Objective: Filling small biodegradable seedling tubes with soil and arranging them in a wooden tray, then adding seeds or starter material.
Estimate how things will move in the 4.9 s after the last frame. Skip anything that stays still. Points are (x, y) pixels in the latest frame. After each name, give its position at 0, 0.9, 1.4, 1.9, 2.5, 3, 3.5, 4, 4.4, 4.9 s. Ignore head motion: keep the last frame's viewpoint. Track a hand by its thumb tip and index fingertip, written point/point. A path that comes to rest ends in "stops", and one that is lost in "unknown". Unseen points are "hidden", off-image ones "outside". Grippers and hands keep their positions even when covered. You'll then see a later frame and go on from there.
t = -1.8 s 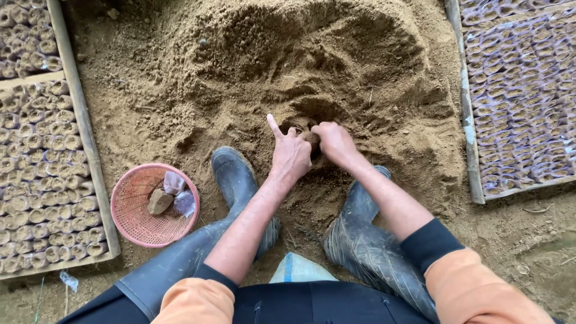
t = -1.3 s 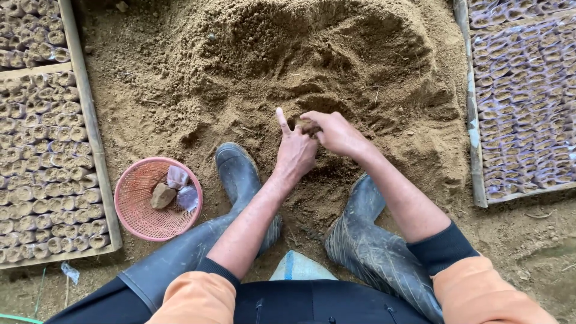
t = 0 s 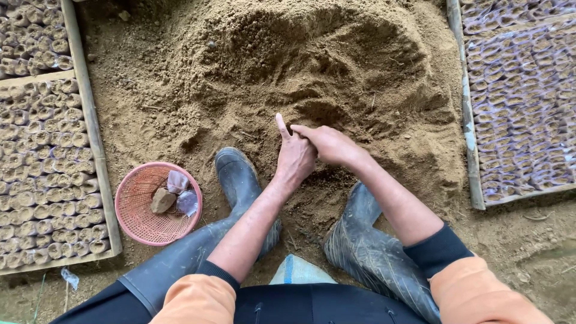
small plastic seedling tube: (300, 136) (298, 130) (299, 130) (302, 127) stops
right hand: (324, 155)/(292, 130) (323, 129)/(318, 122) (325, 143)/(291, 123) (321, 143)/(313, 124) (312, 138)/(303, 128) (347, 126)/(342, 109) (335, 129)/(333, 120) (306, 127)/(298, 121) (314, 134)/(294, 108) (322, 138)/(316, 122)

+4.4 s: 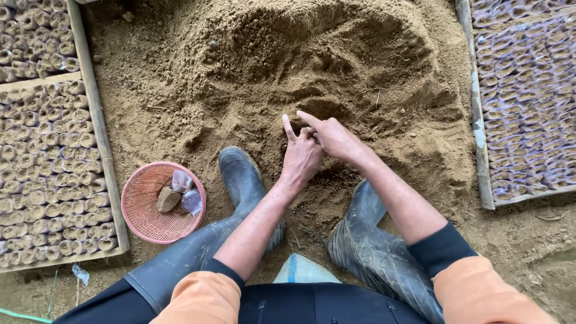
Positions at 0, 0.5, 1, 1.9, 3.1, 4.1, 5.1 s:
small plastic seedling tube: (309, 132) (308, 133) (306, 133) hidden (302, 142) (297, 134) (296, 131)
left hand: (312, 146)/(313, 139) (307, 144)/(309, 144) (307, 149)/(307, 144) (306, 149)/(308, 140) (317, 156)/(320, 140) (309, 140)/(309, 128) (308, 136)/(309, 128)
right hand: (319, 141)/(299, 115) (327, 144)/(321, 129) (323, 139)/(314, 122) (325, 140)/(307, 120) (340, 132)/(302, 138) (331, 140)/(324, 120) (322, 144)/(313, 135)

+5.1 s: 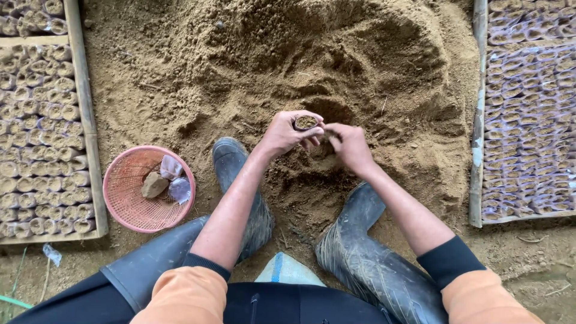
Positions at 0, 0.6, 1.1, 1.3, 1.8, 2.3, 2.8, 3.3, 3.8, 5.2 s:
small plastic seedling tube: (306, 123) (306, 128) (311, 142) stops
left hand: (318, 130)/(320, 121) (320, 137)/(324, 126) (323, 152)/(323, 147) (323, 150)/(327, 143) (321, 147)/(329, 136) (321, 153)/(329, 145) (320, 150)/(329, 139) (320, 146)/(326, 135) (319, 148)/(327, 139) (322, 152)/(326, 138)
right hand: (328, 140)/(320, 129) (318, 137)/(302, 121) (316, 161)/(305, 140) (316, 160)/(303, 139) (316, 153)/(308, 134) (316, 154)/(306, 136) (317, 153)/(309, 137) (315, 151)/(310, 133) (320, 149)/(307, 135) (316, 150)/(311, 132)

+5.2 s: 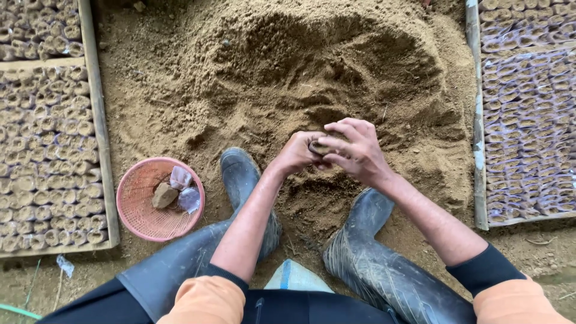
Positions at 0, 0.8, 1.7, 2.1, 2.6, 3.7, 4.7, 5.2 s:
small plastic seedling tube: (319, 147) (325, 157) (319, 129) (311, 132) (309, 132) (312, 128) (310, 133) (308, 138)
left hand: (328, 158)/(332, 145) (327, 170)/(338, 140) (299, 126)/(319, 125) (296, 117)/(310, 122) (287, 119)/(304, 124) (292, 113)/(312, 115) (292, 120)/(314, 126) (287, 126)/(309, 130)
right hand: (323, 156)/(318, 139) (332, 164)/(323, 146) (317, 136)/(323, 124) (307, 147)/(309, 124) (310, 142)/(313, 115) (312, 135)/(315, 133) (333, 140)/(312, 129) (331, 141)/(311, 134)

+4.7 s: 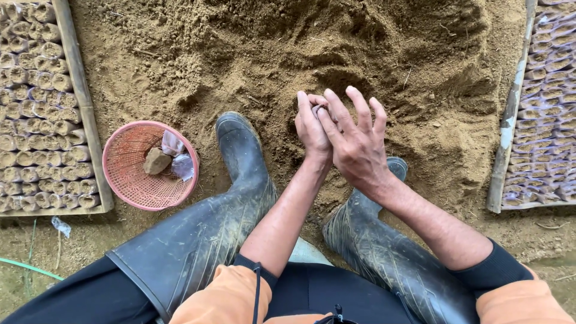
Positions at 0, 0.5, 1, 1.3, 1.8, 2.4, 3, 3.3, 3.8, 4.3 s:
left hand: (299, 94)/(325, 104) (291, 102)/(318, 108) stops

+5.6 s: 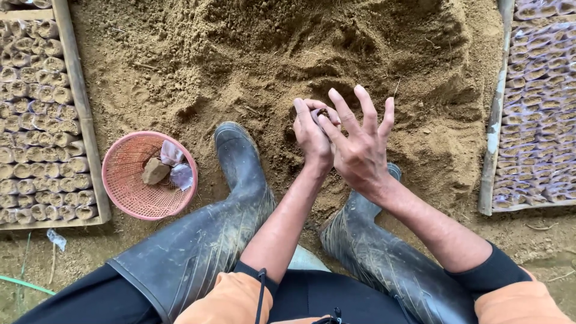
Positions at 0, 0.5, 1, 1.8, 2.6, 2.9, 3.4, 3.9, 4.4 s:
right hand: (349, 130)/(322, 118) (347, 125)/(321, 113) (363, 129)/(333, 108) (346, 129)/(317, 113) (346, 132)/(321, 120) (344, 132)/(321, 123) (345, 130)/(320, 119) (348, 127)/(324, 118) (343, 129)/(320, 119)

